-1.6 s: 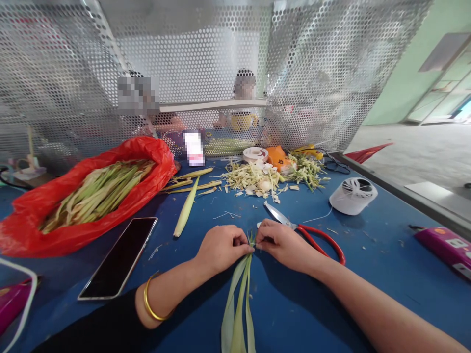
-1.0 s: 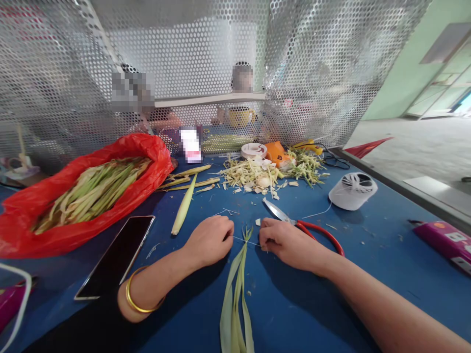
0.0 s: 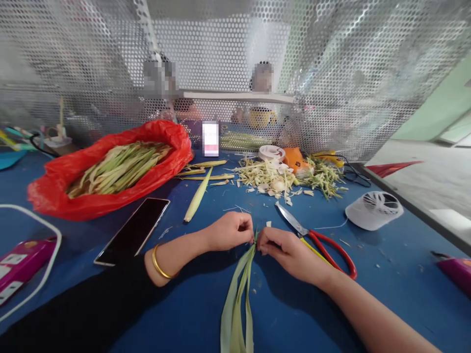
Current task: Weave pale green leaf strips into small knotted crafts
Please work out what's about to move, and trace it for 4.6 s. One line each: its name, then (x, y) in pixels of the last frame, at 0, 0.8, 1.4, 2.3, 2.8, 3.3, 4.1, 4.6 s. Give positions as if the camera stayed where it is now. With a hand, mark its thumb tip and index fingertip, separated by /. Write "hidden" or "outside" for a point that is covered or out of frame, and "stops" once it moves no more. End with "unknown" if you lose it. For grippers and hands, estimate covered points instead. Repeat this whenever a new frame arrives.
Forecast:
bundle of pale green leaf strips: (240, 292) (243, 294) (242, 285) (242, 285) (243, 274) stops
red and yellow handled scissors: (312, 240) (312, 240) (312, 240) (312, 240) (306, 242) (304, 236) (318, 313) (310, 317)
short piece of white thread: (255, 238) (253, 239) (259, 238) (256, 240) (256, 228) (256, 236) stops
left hand: (250, 237)/(250, 239) (253, 234)/(252, 230) (256, 242)/(259, 233) (260, 242)/(261, 244) (260, 239)/(260, 244) (257, 236)/(256, 242) stops
right hand: (263, 245)/(265, 254) (255, 243)/(262, 253) (262, 236)/(262, 242) (259, 238)/(260, 244) (305, 248)/(303, 240) (330, 259)/(313, 231) (340, 308)/(311, 323) (318, 301)/outside

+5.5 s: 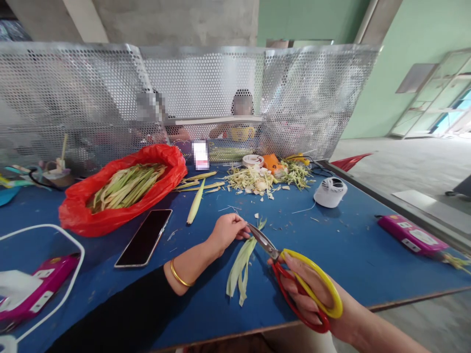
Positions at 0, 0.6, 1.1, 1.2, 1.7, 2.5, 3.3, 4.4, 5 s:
bundle of pale green leaf strips: (242, 261) (242, 260) (238, 263) (238, 254) (236, 251) (238, 246) (237, 250) (238, 253) (236, 247)
red and yellow handled scissors: (287, 266) (312, 239) (306, 234) (308, 237) stops
left hand: (249, 220)/(245, 226) (235, 187)/(238, 179) (258, 230)/(255, 233) (256, 220)/(253, 225) (246, 214)/(242, 219) (247, 210)/(244, 214) (246, 208)/(244, 216) (248, 217)/(245, 221) (243, 206)/(243, 211)
right hand: (284, 255)/(277, 270) (316, 246)/(310, 233) (299, 230)/(298, 229) (278, 218)/(278, 217) (245, 209)/(248, 215) (248, 209)/(247, 212) (250, 209)/(250, 213) (248, 211)/(250, 219) (251, 207)/(254, 215)

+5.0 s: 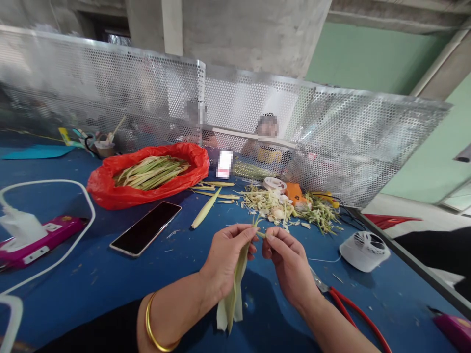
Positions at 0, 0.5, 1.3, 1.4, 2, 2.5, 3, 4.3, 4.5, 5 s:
bundle of pale green leaf strips: (238, 275) (237, 279) (236, 287) (235, 285) (236, 282) (235, 280) (237, 270) (253, 262) (254, 259) (258, 258)
left hand: (260, 229)/(257, 234) (265, 235)/(261, 239) (267, 243)/(264, 248) (263, 238)/(261, 243) (262, 235)/(259, 240) (261, 233)/(258, 238) (255, 221)/(253, 226) (253, 224)/(264, 220) (250, 220)/(257, 223) (261, 241)/(268, 244)
right hand: (269, 233)/(269, 243) (268, 231)/(268, 240) (285, 219)/(273, 225) (274, 225)/(268, 234) (267, 229)/(268, 240) (268, 230)/(269, 243) (241, 254)/(240, 259) (255, 245)/(256, 255) (256, 241)/(256, 245) (271, 235)/(262, 233)

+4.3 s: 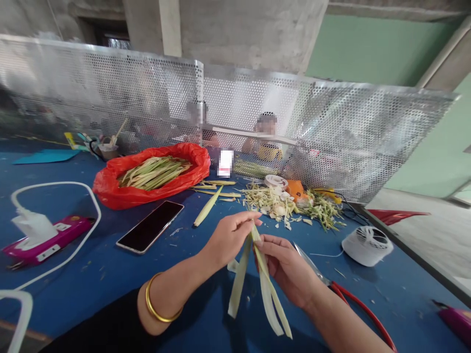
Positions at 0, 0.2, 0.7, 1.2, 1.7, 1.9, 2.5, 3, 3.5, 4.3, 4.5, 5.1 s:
bundle of pale green leaf strips: (254, 257) (255, 254) (258, 253) (253, 256) (251, 251) (254, 254) (258, 269) (238, 251) (240, 235) (244, 242) (241, 243) (261, 255)
left hand: (253, 220)/(264, 216) (250, 216)/(258, 220) (261, 237)/(269, 240) (263, 241)/(269, 243) (252, 224)/(259, 225) (258, 227)/(259, 231) (281, 265)/(280, 271) (254, 219)/(258, 224) (242, 212)/(251, 220) (250, 224)/(255, 226) (252, 222)/(256, 225) (276, 266)/(279, 273)
right hand: (255, 240)/(256, 250) (256, 236)/(257, 241) (271, 230)/(263, 229) (274, 226)/(274, 222) (255, 243)/(266, 255) (259, 235)/(266, 250) (278, 224)/(259, 231) (247, 249)/(253, 264) (261, 240)/(268, 250) (244, 268)/(235, 271) (250, 272)/(235, 271) (261, 240)/(276, 257)

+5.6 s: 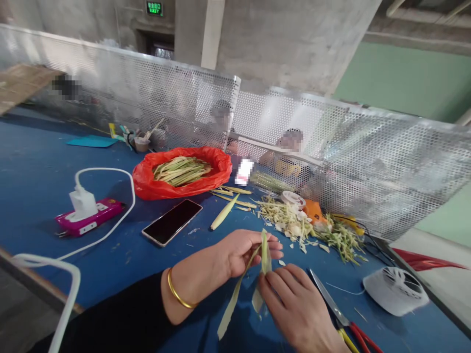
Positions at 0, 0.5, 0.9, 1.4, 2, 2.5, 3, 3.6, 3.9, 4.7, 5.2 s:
bundle of pale green leaf strips: (263, 259) (267, 259) (275, 258) (273, 259) (268, 238) (293, 265) (283, 268) (288, 263) (281, 247) (277, 247) (280, 255)
left hand: (272, 236)/(277, 240) (278, 245)/(282, 249) (280, 249)/(287, 254) (279, 242)/(286, 248) (271, 227)/(276, 231) (297, 272)/(295, 280) (287, 273)/(290, 274) (297, 285)/(295, 278) (291, 252)/(283, 261) (288, 252)/(286, 260) (294, 262)/(290, 268)
right hand: (270, 289)/(257, 282) (267, 283)/(253, 274) (295, 254)/(291, 259) (287, 246)/(283, 254) (286, 255)/(279, 244) (297, 258)/(291, 263) (293, 259)/(293, 269) (284, 244)/(286, 265) (288, 244)/(290, 262) (336, 243)/(326, 243) (295, 255)/(301, 279)

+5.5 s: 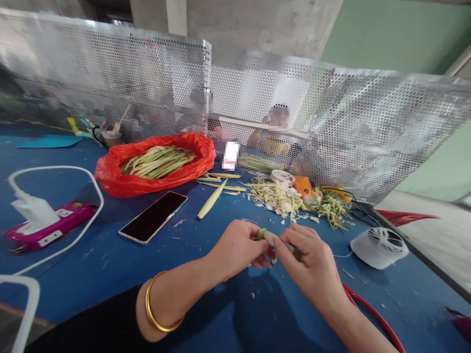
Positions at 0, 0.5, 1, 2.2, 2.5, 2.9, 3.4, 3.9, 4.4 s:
bundle of pale green leaf strips: (266, 237) (266, 238) (270, 239) (268, 250) (270, 250) (272, 250) (274, 252) (283, 254) (273, 258)
left hand: (274, 247)/(276, 252) (277, 255)/(281, 256) (277, 244)/(290, 247) (283, 248)/(285, 254) (282, 255)/(283, 257) (279, 264)/(286, 267) (285, 261)/(284, 261) (286, 260)/(291, 267) (290, 251)/(288, 268)
right hand: (276, 239)/(289, 261) (273, 237)/(285, 260) (281, 232)/(279, 243) (284, 240)/(266, 243) (285, 240)/(269, 248) (272, 236)/(268, 246) (273, 240)/(273, 248) (275, 234)/(277, 242) (278, 245)/(273, 255)

